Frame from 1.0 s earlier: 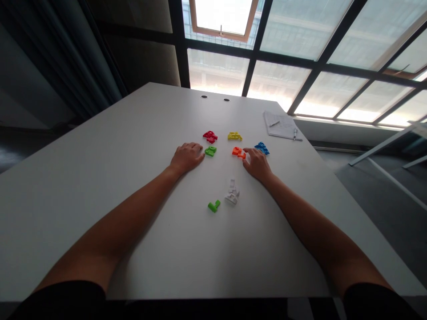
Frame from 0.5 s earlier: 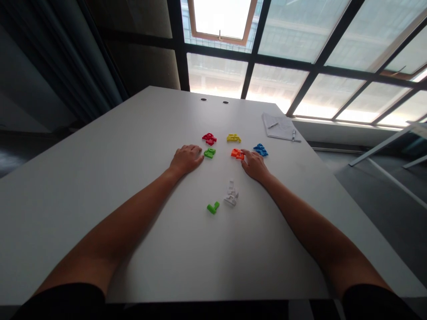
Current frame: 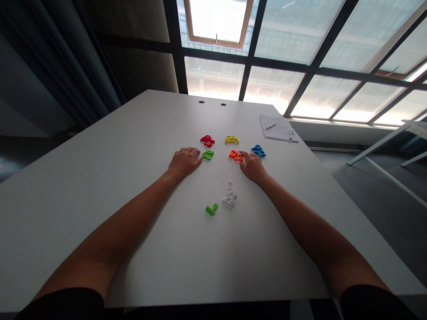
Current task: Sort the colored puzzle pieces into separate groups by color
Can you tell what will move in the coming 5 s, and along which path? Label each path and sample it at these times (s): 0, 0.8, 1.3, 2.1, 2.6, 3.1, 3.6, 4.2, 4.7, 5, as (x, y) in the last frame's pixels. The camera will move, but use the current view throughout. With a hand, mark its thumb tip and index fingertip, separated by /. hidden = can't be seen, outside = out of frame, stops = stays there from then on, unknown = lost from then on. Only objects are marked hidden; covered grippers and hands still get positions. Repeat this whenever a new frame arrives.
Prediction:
small white puzzle piece: (230, 186) (230, 186) (230, 186) (230, 186) (230, 186) (230, 186) (230, 186) (237, 178) (255, 167) (258, 166)
right hand: (241, 162)/(239, 152) (233, 164)/(231, 161) (233, 162)/(230, 158) (231, 159)/(230, 159) (231, 156)/(231, 157) (233, 157)/(232, 153) (237, 159)/(234, 154) (244, 178)/(236, 181) (261, 165)/(255, 168) (265, 162)/(260, 163)

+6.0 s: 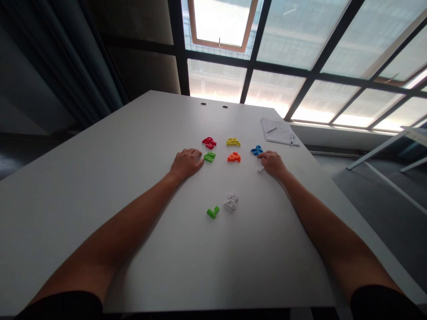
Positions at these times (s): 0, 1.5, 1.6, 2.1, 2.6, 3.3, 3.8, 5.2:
white puzzle piece: (233, 198) (233, 198) (233, 198) (247, 174) (267, 166) (269, 165) (266, 163) (262, 161)
white puzzle piece: (230, 205) (230, 205) (230, 205) (230, 205) (230, 205) (230, 205) (230, 205) (266, 172)
right hand: (263, 158)/(257, 157) (258, 176)/(250, 172) (249, 189)/(242, 188) (253, 180)/(247, 177) (271, 168)/(268, 164) (267, 166)/(265, 162) (266, 167)/(263, 160) (261, 171)/(262, 169)

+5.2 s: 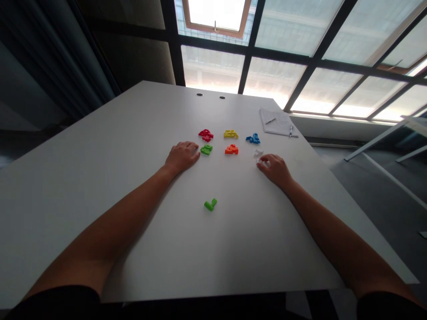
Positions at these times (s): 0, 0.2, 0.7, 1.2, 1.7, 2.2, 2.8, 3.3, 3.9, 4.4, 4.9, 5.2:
green L-shaped puzzle piece: (210, 205) (210, 205) (210, 205) (210, 205) (210, 205) (219, 176) (211, 158) (209, 157) (208, 154) stops
right hand: (259, 163)/(260, 161) (259, 162)/(260, 160) (261, 161)/(261, 158) (261, 160)/(259, 153) (226, 205)/(213, 202) (229, 184)/(219, 178) (217, 162)/(212, 158) (213, 166)/(208, 162) stops

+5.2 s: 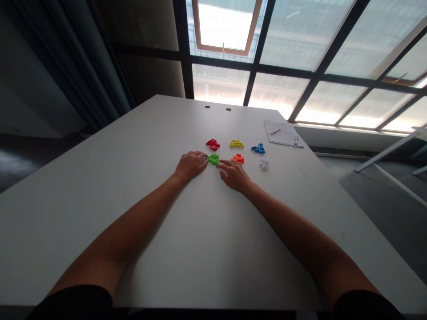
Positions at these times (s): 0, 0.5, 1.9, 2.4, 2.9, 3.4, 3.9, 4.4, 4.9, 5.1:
left hand: (206, 161)/(207, 158) (207, 171)/(202, 176) (227, 220)/(231, 190) stops
right hand: (221, 172)/(215, 168) (235, 187)/(226, 186) (235, 216)/(233, 190) unknown

